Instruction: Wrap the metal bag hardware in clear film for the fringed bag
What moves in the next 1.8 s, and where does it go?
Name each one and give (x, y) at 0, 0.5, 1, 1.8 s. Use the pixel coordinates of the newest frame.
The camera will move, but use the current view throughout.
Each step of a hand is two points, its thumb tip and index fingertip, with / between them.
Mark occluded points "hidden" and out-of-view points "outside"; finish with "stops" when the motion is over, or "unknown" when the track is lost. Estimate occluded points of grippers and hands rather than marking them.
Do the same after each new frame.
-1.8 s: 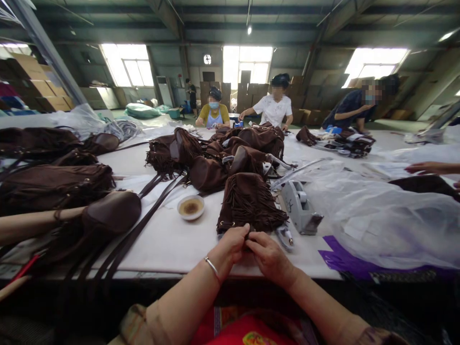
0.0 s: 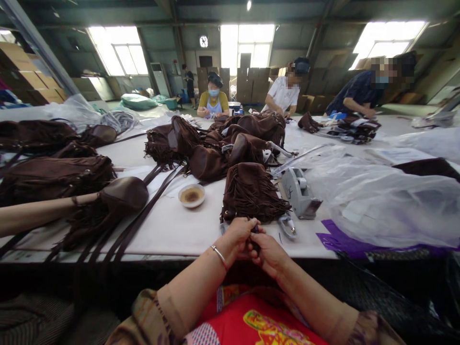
right hand: (247, 234)/(250, 237) (259, 229)/(257, 238) (250, 226)/(239, 224) (262, 220)/(256, 221)

